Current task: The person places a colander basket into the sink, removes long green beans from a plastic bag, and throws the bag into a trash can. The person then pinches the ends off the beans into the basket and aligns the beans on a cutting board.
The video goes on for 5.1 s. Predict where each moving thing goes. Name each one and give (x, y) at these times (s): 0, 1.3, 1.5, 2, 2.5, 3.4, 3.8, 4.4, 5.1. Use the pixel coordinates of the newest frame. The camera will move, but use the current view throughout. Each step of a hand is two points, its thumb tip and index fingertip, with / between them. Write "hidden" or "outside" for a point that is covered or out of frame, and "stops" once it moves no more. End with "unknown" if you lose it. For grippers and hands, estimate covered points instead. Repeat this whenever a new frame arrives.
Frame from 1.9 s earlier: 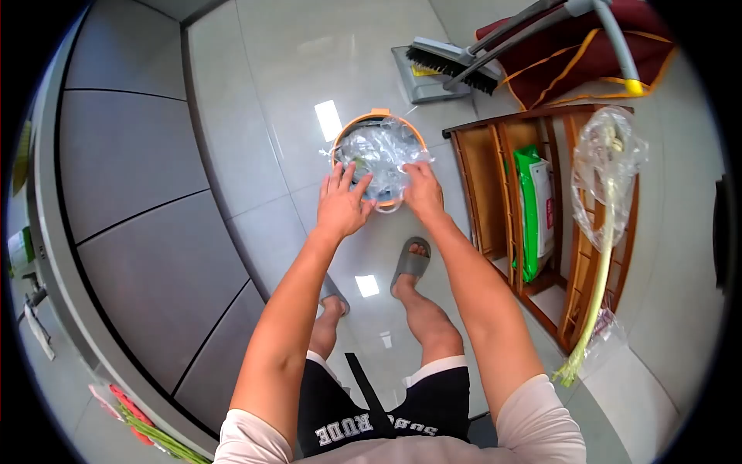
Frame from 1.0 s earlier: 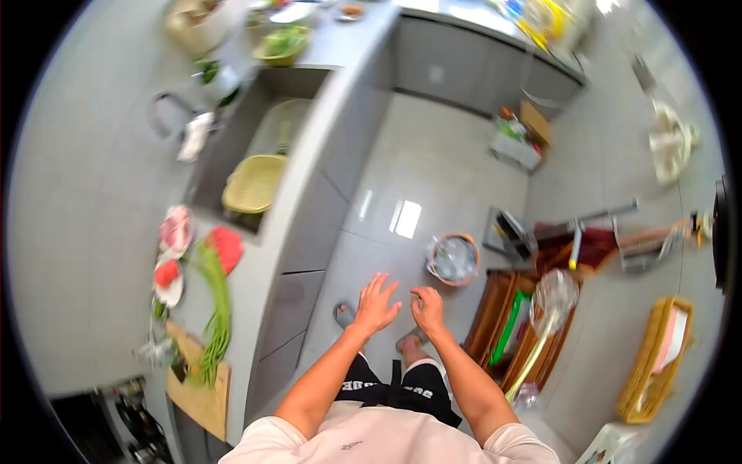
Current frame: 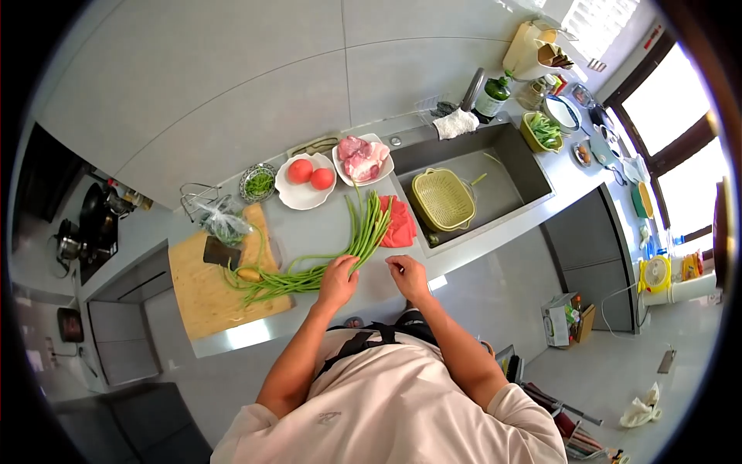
yellow-green colander basket: (443, 198) (443, 198) (443, 198) (443, 198) (443, 198) (443, 198) (443, 198) (449, 185) (450, 179)
bunch of long green beans: (311, 276) (340, 262) (346, 257) (357, 256) (354, 258) (349, 262) stops
left hand: (358, 274)/(355, 259) (388, 231)/(384, 223) (398, 227)/(397, 217) (437, 215)/(433, 207) (442, 221)/(438, 213) (460, 223)/(457, 214) (454, 221)/(448, 214) (442, 206)/(436, 205) (429, 212)/(427, 201)
right hand: (392, 265)/(389, 259) (413, 223)/(410, 215) (417, 214)/(412, 203) (446, 209)/(440, 203) (447, 212)/(447, 214) (503, 201)/(502, 199) (508, 195)/(506, 189) (488, 201)/(485, 199) (456, 205)/(451, 203)

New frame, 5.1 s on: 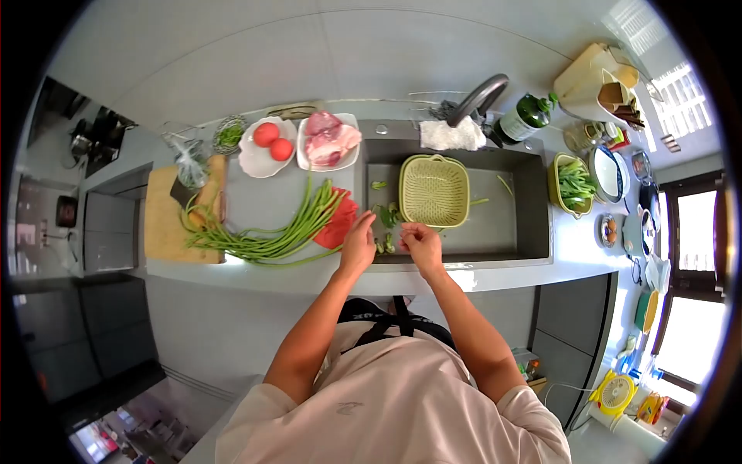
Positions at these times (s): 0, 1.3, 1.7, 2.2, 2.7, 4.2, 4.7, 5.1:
bunch of long green beans: (278, 244) (261, 247) (264, 248) (264, 246) (257, 248) (269, 249) (258, 252) (263, 252)
left hand: (369, 228)/(373, 215) (321, 242)/(322, 236) (333, 249)/(336, 243) (318, 237)/(322, 225) (314, 236)/(317, 224) (340, 249)/(342, 243) (323, 247)/(326, 240) (327, 253)/(328, 249)
right hand: (404, 232)/(402, 227) (335, 241)/(334, 237) (357, 233)/(357, 228) (341, 229)/(343, 222) (329, 230)/(329, 224) (360, 231)/(357, 224) (349, 243)/(346, 236) (361, 230)/(360, 229)

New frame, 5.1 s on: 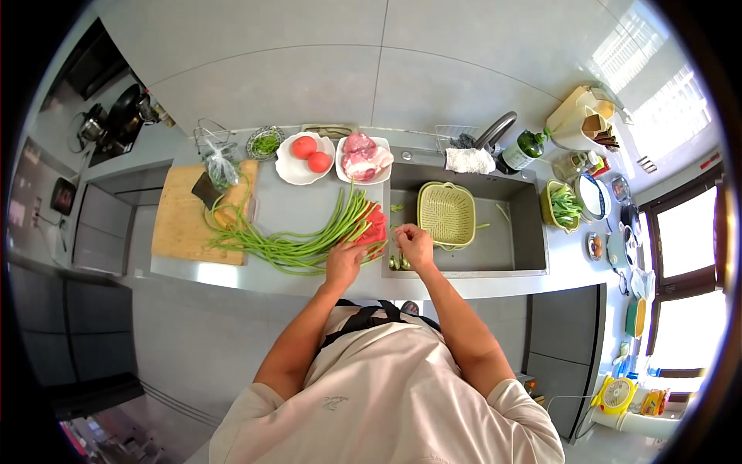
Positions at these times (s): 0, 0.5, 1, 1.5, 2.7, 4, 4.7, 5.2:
left hand: (365, 254)/(366, 250) (354, 245)/(352, 234) (353, 249)/(351, 240) (349, 246)/(347, 234) (364, 243)/(362, 236) (365, 241)/(366, 232) (367, 252)/(368, 242) (358, 257)/(362, 247)
right hand: (398, 234)/(395, 234) (396, 246)/(397, 236) (380, 240)/(379, 235) (374, 244)/(375, 237) (398, 229)/(399, 222) (379, 236)/(374, 239) (391, 233)/(392, 230) (381, 243)/(372, 236)

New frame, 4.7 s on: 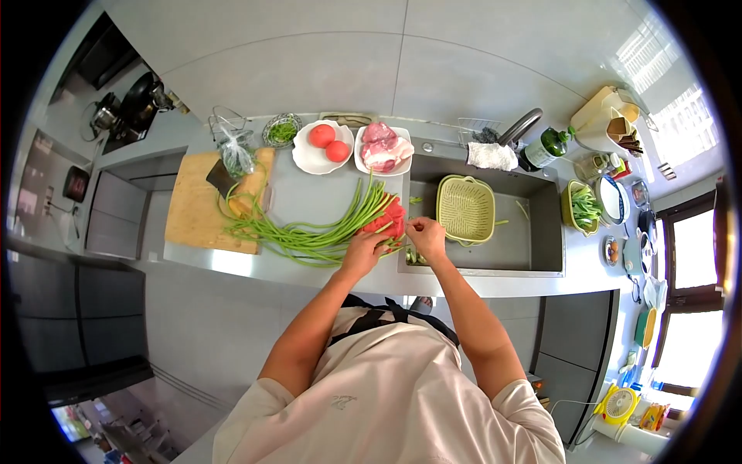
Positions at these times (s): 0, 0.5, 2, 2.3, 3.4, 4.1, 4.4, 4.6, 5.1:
left hand: (384, 247)/(386, 236) (374, 250)/(379, 240) (369, 233)/(366, 230) (367, 236)/(366, 231) (372, 233)/(373, 225) (355, 237)/(354, 230) (356, 243)/(355, 237) (355, 244)/(354, 237) (379, 230)/(380, 221)
right hand: (410, 228)/(410, 224) (398, 237)/(390, 229) (398, 231)/(394, 223) (388, 229)/(386, 220) (414, 228)/(411, 220) (397, 234)/(394, 225) (398, 228)/(398, 213) (401, 225)/(400, 214) (393, 225)/(395, 220)

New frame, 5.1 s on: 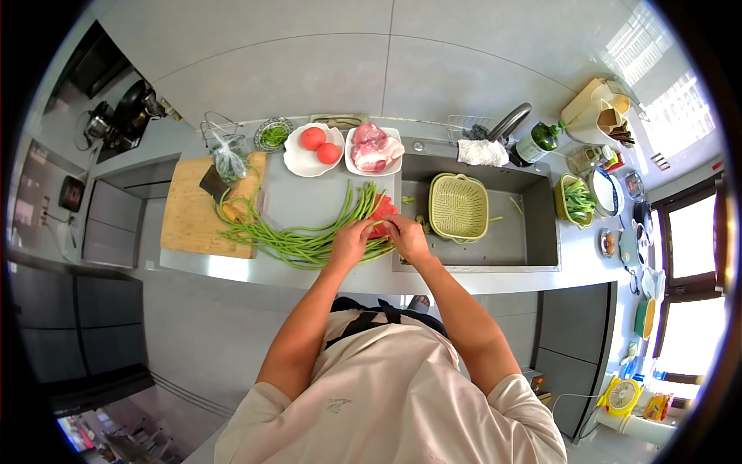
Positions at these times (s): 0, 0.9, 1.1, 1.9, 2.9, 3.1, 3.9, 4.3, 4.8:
left hand: (371, 230)/(372, 221) (354, 238)/(353, 229) (353, 234)/(350, 228) (356, 231)/(353, 223) (373, 224)/(371, 213) (376, 230)/(375, 222) (380, 241)/(378, 234) (368, 234)/(365, 226) (362, 233)/(362, 223)
right hand: (385, 224)/(387, 219) (392, 229)/(390, 222) (388, 230)/(385, 224) (363, 219)/(367, 204) (375, 221)/(375, 219) (387, 220)/(390, 213) (418, 220)/(418, 215) (400, 231)/(396, 222) (396, 227)/(394, 220)

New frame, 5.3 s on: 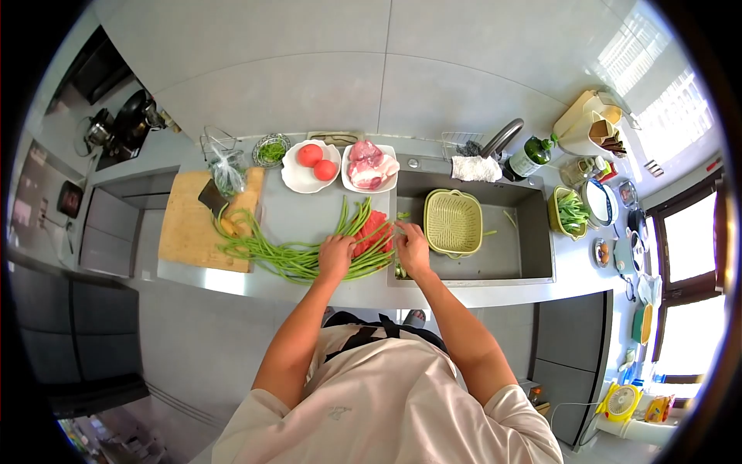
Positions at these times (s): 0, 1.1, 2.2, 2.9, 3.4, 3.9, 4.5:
right hand: (399, 237)/(397, 223) (402, 228)/(398, 228) (402, 234)/(399, 216) (399, 229)/(398, 228) (396, 241)/(395, 231) (407, 244)/(402, 238) (402, 245)/(396, 239)

